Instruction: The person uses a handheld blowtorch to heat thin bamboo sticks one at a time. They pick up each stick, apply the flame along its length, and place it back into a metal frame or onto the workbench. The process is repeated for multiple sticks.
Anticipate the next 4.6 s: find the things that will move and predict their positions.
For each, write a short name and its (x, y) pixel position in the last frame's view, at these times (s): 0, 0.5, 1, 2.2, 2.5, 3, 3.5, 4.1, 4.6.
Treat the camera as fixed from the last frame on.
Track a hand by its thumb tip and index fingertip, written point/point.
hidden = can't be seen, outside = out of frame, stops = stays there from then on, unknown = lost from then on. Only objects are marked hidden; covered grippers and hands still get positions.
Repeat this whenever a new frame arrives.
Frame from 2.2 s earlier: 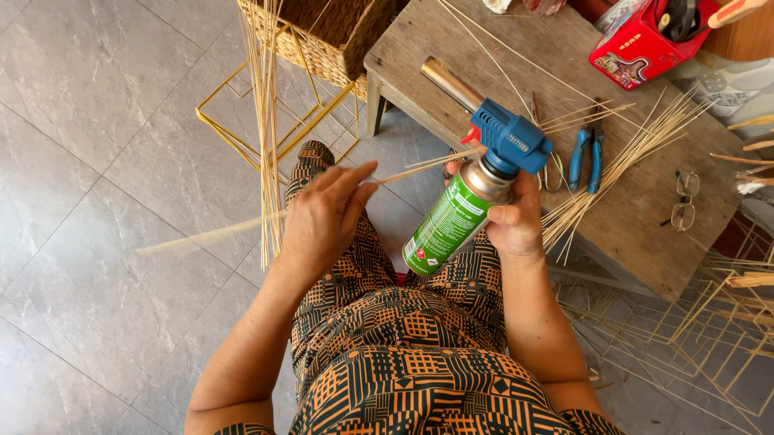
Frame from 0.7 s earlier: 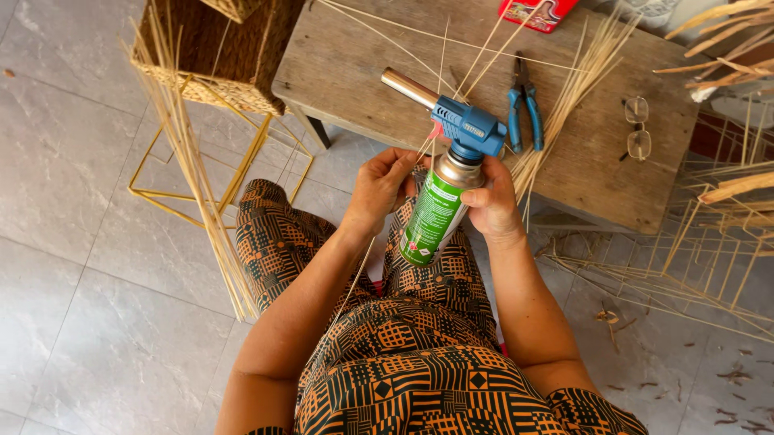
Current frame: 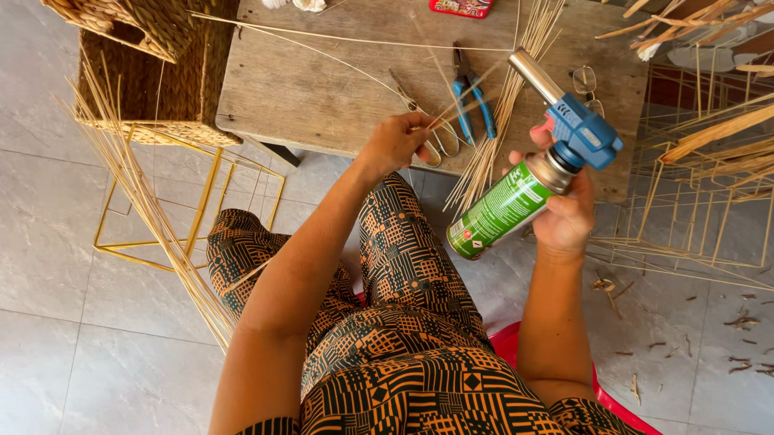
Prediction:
blue blowtorch with green gas canister: (541, 175) (550, 192) (564, 198) (375, 240) (384, 207) (409, 164) (379, 236) (381, 227) (390, 194)
pair of thin bamboo sticks: (393, 145) (438, 128) (485, 135) (251, 196) (263, 196) (285, 197) (262, 201) (256, 203) (254, 201)
left hand: (428, 128)/(436, 121) (449, 138)/(464, 104) (466, 130)/(478, 128) (247, 241)/(277, 235) (249, 266)/(277, 258) (256, 290)/(284, 284) (242, 286)/(270, 279) stops
right hand: (551, 198)/(555, 125) (563, 217)/(561, 150) (579, 229)/(578, 158) (394, 264)/(356, 208) (400, 233)/(370, 165) (424, 188)/(404, 113) (399, 256)/(361, 204) (400, 247)/(363, 191) (406, 219)/(378, 152)

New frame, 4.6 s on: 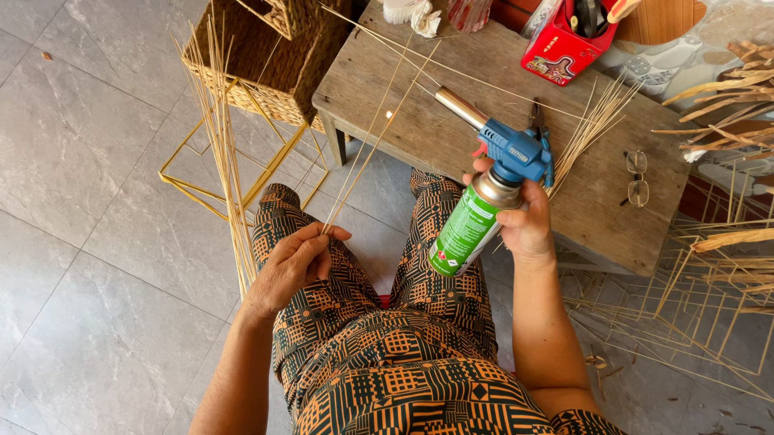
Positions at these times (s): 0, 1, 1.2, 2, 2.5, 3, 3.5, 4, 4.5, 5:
blue blowtorch with green gas canister: (490, 193) (457, 229) (454, 231) (452, 220) (459, 205) (475, 200) (478, 202) (476, 205) (412, 222) (442, 190)
pair of thin bamboo sticks: (360, 167) (354, 166) (350, 165) (342, 173) (343, 173) (317, 175) (333, 188) (335, 180) (377, 192) (410, 168)
left hand: (322, 234)/(347, 236) (327, 227)/(352, 230) (328, 225)/(353, 228) (329, 219)/(354, 221) (328, 224)/(354, 225) (322, 181)/(338, 175) (337, 193)/(345, 183) (332, 184)/(353, 171) (372, 202)/(381, 217) (339, 230)/(349, 226)
right hand: (501, 218)/(489, 156) (473, 250)/(448, 196) (468, 251)/(445, 196) (465, 242)/(443, 189) (472, 226)/(456, 165) (489, 222)/(478, 162) (492, 222)/(480, 164) (489, 227)/(472, 168) (431, 241)/(404, 192) (455, 212)/(437, 155)

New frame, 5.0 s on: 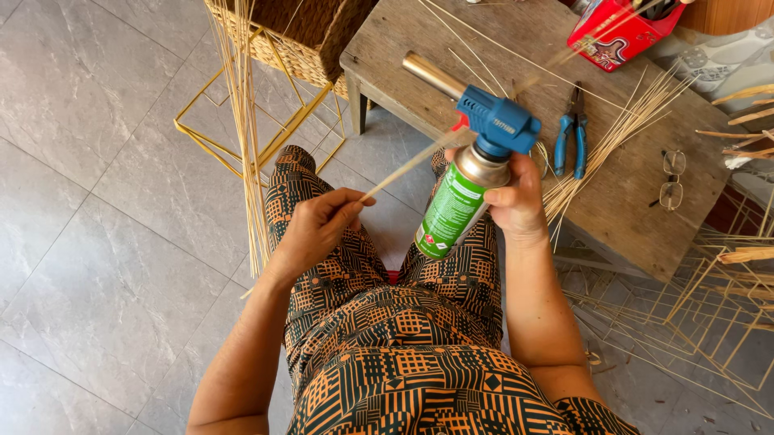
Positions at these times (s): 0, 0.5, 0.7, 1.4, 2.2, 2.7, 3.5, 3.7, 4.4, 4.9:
blue blowtorch with green gas canister: (476, 170) (473, 221) (474, 215) (562, 201) (626, 230) (605, 214) (517, 218) (509, 220) stops
pair of thin bamboo sticks: (444, 143) (398, 93) (405, 99) (354, 108) (506, 69) (486, 61) stops
left hand: (361, 201)/(371, 198) (341, 178)/(353, 176) (346, 181)/(356, 177) (358, 133)/(370, 125) (533, 84)/(532, 92) (484, 105)/(484, 96) (244, 164)/(236, 169) (248, 164)/(241, 168) (235, 159)/(234, 159) (240, 161)/(238, 160)
right hand: (489, 195)/(475, 132) (487, 246)/(469, 183) (488, 237)/(471, 175) (572, 229)/(574, 162) (634, 259)/(646, 199) (614, 240)/(616, 184) (536, 240)/(529, 181) (527, 243)/(518, 183) stops

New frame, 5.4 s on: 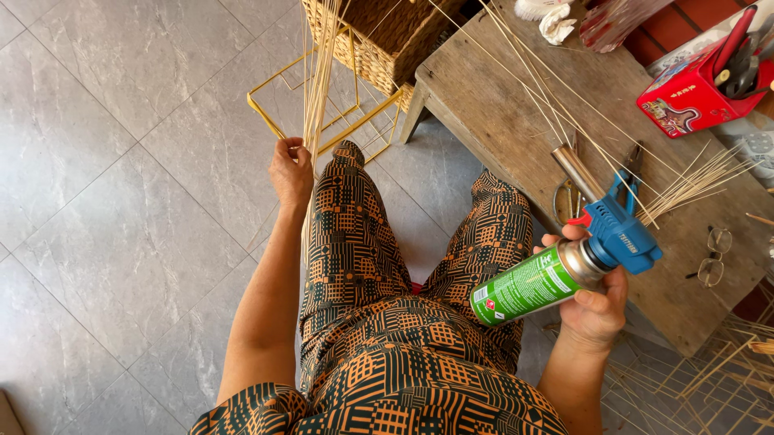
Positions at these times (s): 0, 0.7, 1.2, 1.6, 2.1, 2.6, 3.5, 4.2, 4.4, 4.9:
blue blowtorch with green gas canister: (567, 265) (562, 265) (562, 266) (559, 266) (564, 267) (565, 260) (541, 242) (649, 209) (685, 194) (604, 229)
pair of thin bamboo sticks: hidden hidden hidden (308, 115) (306, 107) (355, 110) (466, 138) (494, 148) (497, 152) (473, 124)
left hand: (299, 145)/(298, 140) (307, 143)/(298, 144) (307, 139)/(302, 143) (306, 137)/(309, 134) (297, 135)/(309, 131) (330, 169)/(345, 160) (377, 202)/(392, 194) (375, 215)/(389, 206) (375, 218)/(389, 210) (376, 201)/(390, 189)
right hand: (581, 293)/(586, 225) (576, 292)/(578, 229) (576, 295)/(580, 226) (575, 294)/(575, 229) (578, 295)/(578, 227) (576, 290)/(578, 218) (546, 272)/(546, 207) (657, 238)/(677, 166) (688, 227)/(715, 156) (614, 259)/(617, 183)

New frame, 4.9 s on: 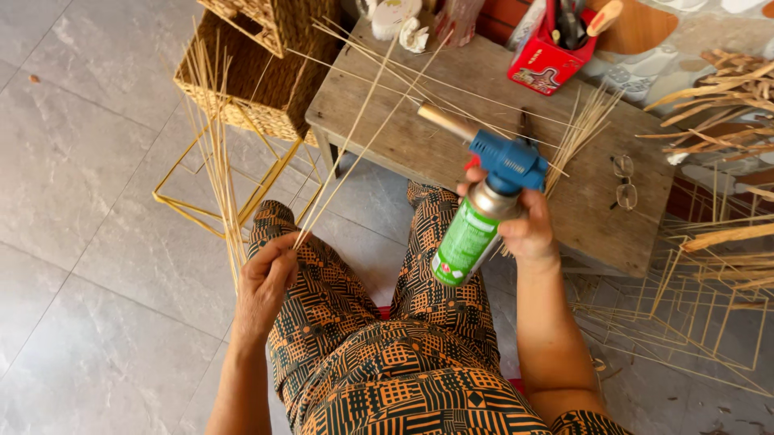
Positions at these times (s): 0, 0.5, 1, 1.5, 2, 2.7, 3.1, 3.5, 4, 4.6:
blue blowtorch with green gas canister: (487, 204) (442, 241) (496, 184) (495, 188) (416, 238) (402, 226) (408, 213) (422, 209) (438, 205) (422, 238)
pair of thin bamboo sticks: (354, 151) (337, 152) (353, 151) (321, 153) (308, 178) (240, 262) (215, 268) (284, 235) (336, 163) (329, 151)
left hand: (292, 251)/(303, 235) (289, 238)/(304, 223) (294, 247)/(308, 231) (294, 238)/(312, 224) (305, 202)/(311, 192) (357, 221)/(361, 211) (369, 259)/(369, 237) (299, 240)/(270, 191) (291, 238)/(303, 241) (280, 232)/(295, 234)
right hand: (503, 228)/(484, 161) (460, 265)/(431, 214) (510, 208)/(499, 143) (510, 209)/(496, 146) (436, 261)/(404, 197) (416, 244)/(394, 187) (419, 230)/(401, 175) (431, 228)/(417, 169) (450, 225)/(435, 168) (436, 257)/(413, 210)

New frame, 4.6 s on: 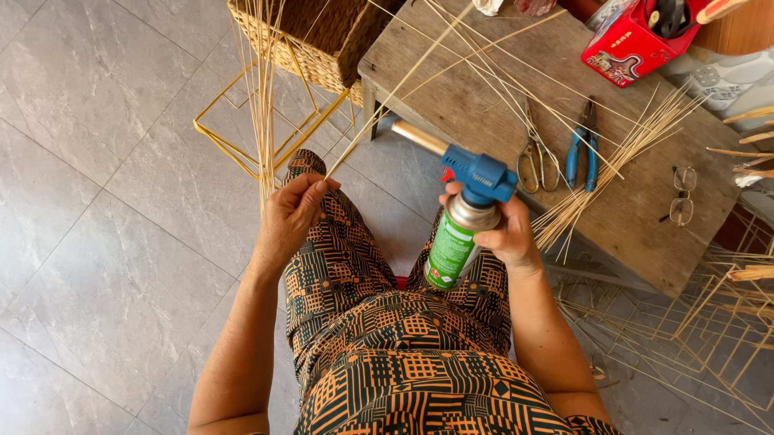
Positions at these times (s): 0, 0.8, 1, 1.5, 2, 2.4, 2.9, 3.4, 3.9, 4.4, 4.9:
blue blowtorch with green gas canister: (468, 214) (580, 142) (548, 162) (482, 205) (559, 172) (588, 163) (499, 211) (578, 218) (656, 250) (635, 235) (577, 214)
pair of thin bamboo sticks: (387, 105) (417, 111) (408, 104) (396, 97) (403, 100) (401, 101) (389, 80) (395, 73) (523, 102) (512, 76) (512, 76)
left hand: (323, 181)/(335, 187) (329, 196)/(342, 200) (327, 193)/(340, 198) (321, 188)/(336, 192) (320, 194)/(335, 196) (318, 197)/(331, 200) (323, 177)/(340, 178) (404, 82)/(414, 69) (543, 97)/(544, 97) (512, 110)/(508, 93) (258, 142)/(250, 138)
right hand: (480, 236)/(464, 183) (587, 168)/(602, 103) (556, 186)/(569, 115) (495, 228)/(483, 170) (565, 195)/(574, 136) (594, 185)/(611, 131) (511, 233)/(502, 174) (587, 246)/(591, 180) (664, 274)/(676, 222) (644, 257)/(654, 208) (587, 234)/(585, 186)

